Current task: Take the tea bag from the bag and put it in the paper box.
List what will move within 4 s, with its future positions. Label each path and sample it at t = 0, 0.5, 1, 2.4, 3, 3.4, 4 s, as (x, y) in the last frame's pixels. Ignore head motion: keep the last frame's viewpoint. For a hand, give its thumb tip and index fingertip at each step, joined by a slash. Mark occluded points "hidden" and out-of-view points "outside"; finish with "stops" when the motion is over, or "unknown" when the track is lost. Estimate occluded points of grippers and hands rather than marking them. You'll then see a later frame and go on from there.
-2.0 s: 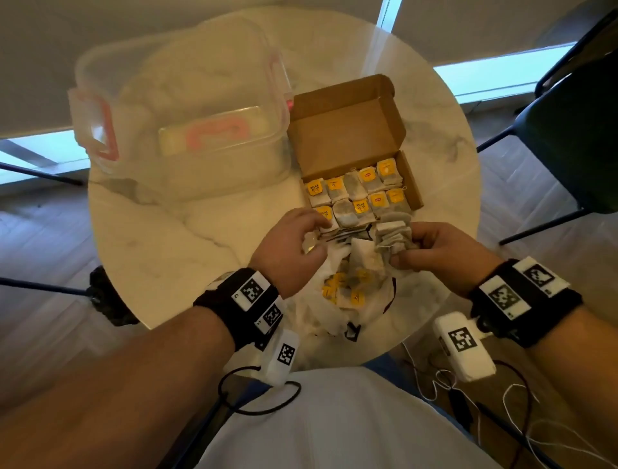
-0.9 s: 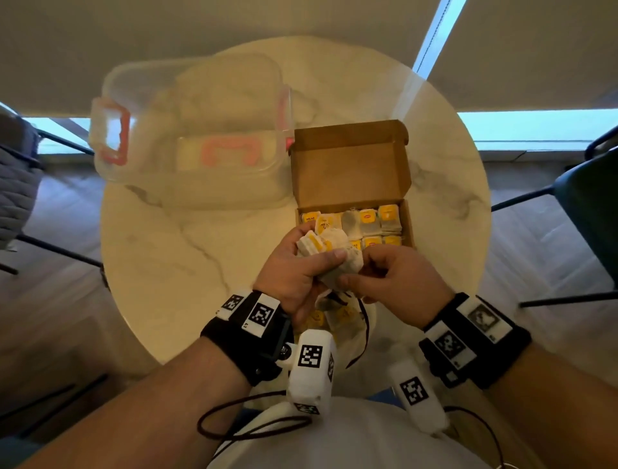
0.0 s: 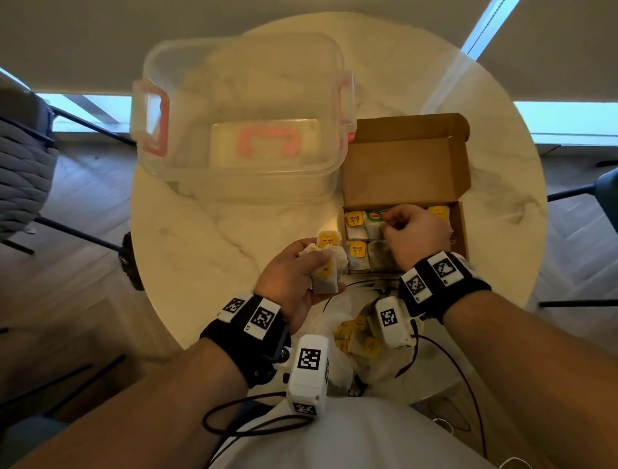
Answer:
bunch of tea bags: (326, 261) (334, 263) (359, 266) (330, 256) (358, 254) (364, 255) (348, 252)
yellow-tagged tea bag: hidden hidden (373, 243) (377, 254) hidden hidden (384, 259)
left hand: (329, 255)/(329, 246) (339, 253)/(340, 247) (368, 261)/(366, 246) (336, 272)/(332, 249) (364, 260)/(366, 248) (371, 260)/(372, 252) (357, 260)/(353, 251)
right hand: (385, 222)/(383, 218) (375, 224)/(373, 224) (392, 238)/(392, 234) (376, 254)/(379, 254) (407, 252)/(403, 248) (400, 253)/(396, 256) (418, 262)/(423, 253)

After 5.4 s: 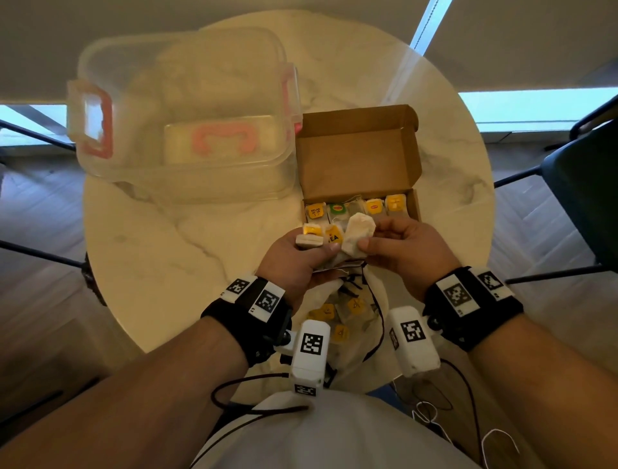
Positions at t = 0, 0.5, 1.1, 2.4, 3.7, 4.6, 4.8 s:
bunch of tea bags: (321, 239) (309, 248) (321, 239) (308, 259) (336, 255) (332, 243) (343, 235)
plain white tea bag: (357, 234) (359, 210) (357, 208) (364, 214) stops
tea bag with yellow and red tag: hidden hidden hidden hidden (402, 239) (386, 243) (388, 243)
left hand: (337, 246)/(332, 236) (322, 261)/(314, 252) (330, 256)/(325, 242) (296, 258)/(314, 248) (332, 256)/(343, 247) (338, 251)/(337, 240) (350, 241)/(355, 233)
right hand: (361, 243)/(360, 228) (365, 210)/(373, 206) (359, 216)/(363, 212) (359, 248)/(358, 248) (407, 243)/(416, 237) (381, 243)/(379, 240) (374, 252)/(381, 239)

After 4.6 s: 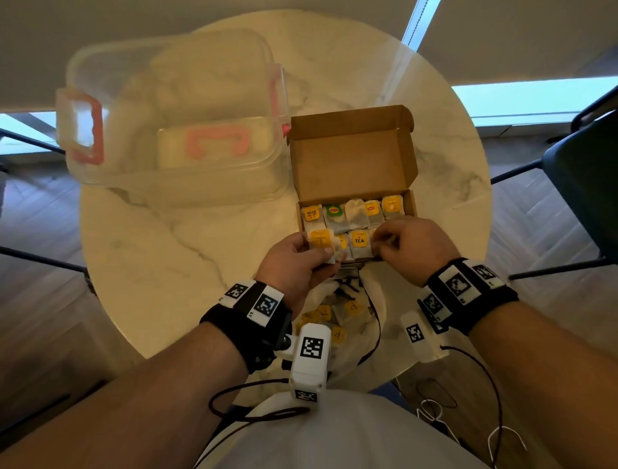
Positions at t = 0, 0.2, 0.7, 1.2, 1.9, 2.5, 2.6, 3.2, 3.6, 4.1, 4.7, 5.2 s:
white plastic bag with black trim: (342, 317) (342, 317) (342, 317) (342, 317) (342, 317) (342, 317) (342, 317) (342, 317) (342, 317) (342, 317) (342, 317) (311, 329)
bunch of tea bags: (324, 244) (335, 236) (341, 242) hidden hidden hidden hidden hidden hidden hidden hidden hidden
plain white tea bag: hidden (357, 244) (374, 253) (375, 259) (398, 239) (400, 243) (400, 243) hidden hidden hidden (402, 244) (402, 244)
yellow-tagged tea bag: hidden hidden hidden (344, 244) (326, 253) (326, 253) (326, 254) (360, 230) (365, 212) (358, 214) stops
left hand: (330, 252)/(330, 241) (342, 241)/(347, 233) (352, 243)/(350, 244) (364, 258)/(361, 240) (323, 261)/(328, 245) (325, 261)/(329, 246) (326, 262)/(332, 249) (360, 239)/(358, 233) (320, 255)/(313, 231) (313, 260)/(305, 243) (282, 296)/(284, 301) (279, 322)/(285, 307)
right hand: (376, 242)/(373, 239) (366, 251)/(373, 239) (384, 266)/(390, 259) (387, 270)/(391, 248) (402, 245)/(401, 241) (402, 251)/(399, 250) (402, 253)/(397, 253) (368, 243)/(375, 233) (371, 221)/(370, 211) (358, 221)/(356, 217) (370, 323)/(379, 320) (332, 329)/(326, 314)

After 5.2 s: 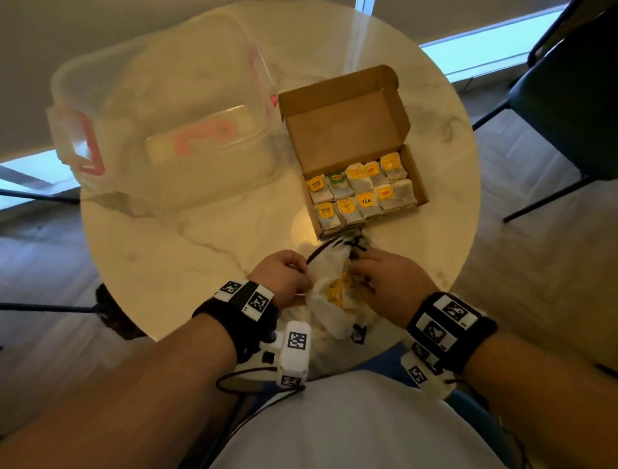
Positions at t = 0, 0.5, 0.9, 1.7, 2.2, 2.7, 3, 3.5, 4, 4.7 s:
white plastic bag with black trim: (338, 288) (329, 280) (325, 281) (327, 275) (323, 273) (324, 275) (330, 280) (342, 285) stops
small bunch of tea bags: hidden hidden hidden hidden (318, 290) (317, 296) (331, 281) (354, 203) (338, 192) (270, 220)
green-tagged tea bag: hidden hidden hidden hidden hidden hidden hidden hidden (360, 168) (334, 180)
left hand: (307, 289)/(309, 274) (320, 282)/(309, 266) (292, 274)/(313, 268) (292, 289)/(303, 248) (284, 287)/(293, 244) (281, 295)/(296, 249) (288, 295)/(304, 255) (370, 211)/(368, 190) (346, 194)/(341, 188) (273, 223)/(268, 208)
right hand: (357, 284)/(348, 272) (341, 288)/(344, 258) (319, 287)/(332, 272) (316, 302)/(321, 293) (317, 295)/(319, 286) (323, 298)/(315, 286) (336, 290)/(329, 274) (359, 224)/(344, 203) (366, 184)/(368, 175) (327, 205)/(327, 181)

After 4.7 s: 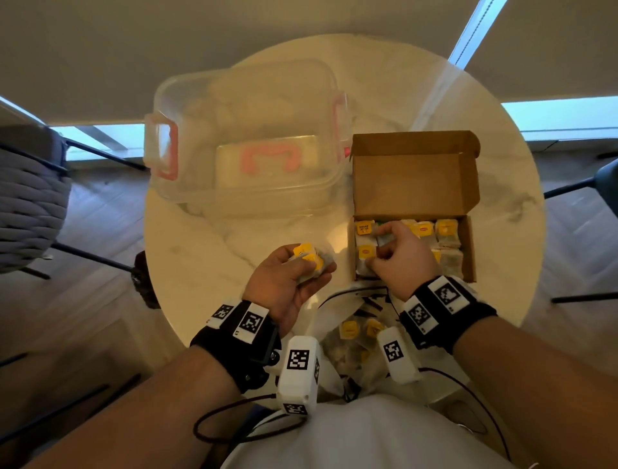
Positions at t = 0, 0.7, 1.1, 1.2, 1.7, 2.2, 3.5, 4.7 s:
small bunch of tea bags: (311, 260) (341, 257) (330, 260) (326, 262) (309, 270) (303, 273) hidden hidden
yellow-tagged tea bag: hidden hidden (375, 245) (384, 243) (366, 229) (365, 235) stops
tea bag with yellow and red tag: hidden hidden hidden hidden hidden hidden (315, 264) (376, 262)
left hand: (313, 265)/(313, 248) (343, 267)/(338, 252) (339, 264)/(336, 254) (333, 264)/(329, 256) (316, 272)/(313, 263) (303, 276)/(305, 265) (319, 262)/(317, 259) (380, 274)/(369, 259)
right hand: (370, 256)/(377, 232) (369, 251)/(363, 257) (384, 239)/(383, 238) (389, 234)/(388, 235) (364, 226)/(377, 218) (374, 234)/(375, 218) (390, 230)/(393, 229) (379, 279)/(395, 268)

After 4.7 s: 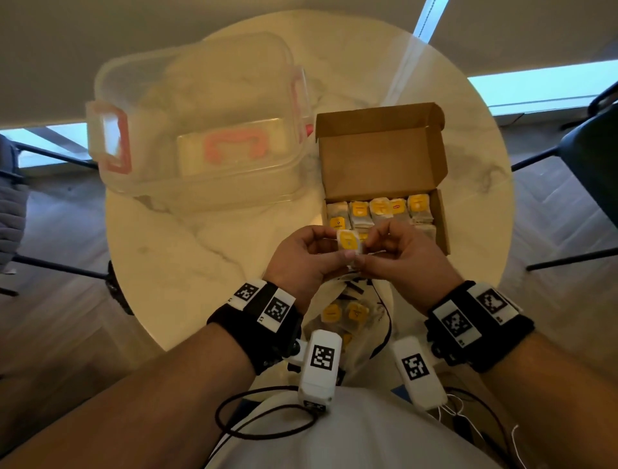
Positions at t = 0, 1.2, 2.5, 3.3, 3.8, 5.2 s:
white plastic bag with black trim: (350, 317) (350, 317) (324, 301) (316, 302) (320, 306) (315, 304)
left hand: (353, 254)/(341, 240) (292, 277)/(298, 276) (289, 328)/(286, 328) (279, 315)/(286, 314) (284, 319)/(287, 312) (274, 316)/(280, 306)
right hand: (352, 259)/(367, 247) (373, 246)/(370, 243) (301, 360)/(314, 299) (307, 353)/(315, 288) (287, 333)/(303, 298) (319, 311)/(317, 299)

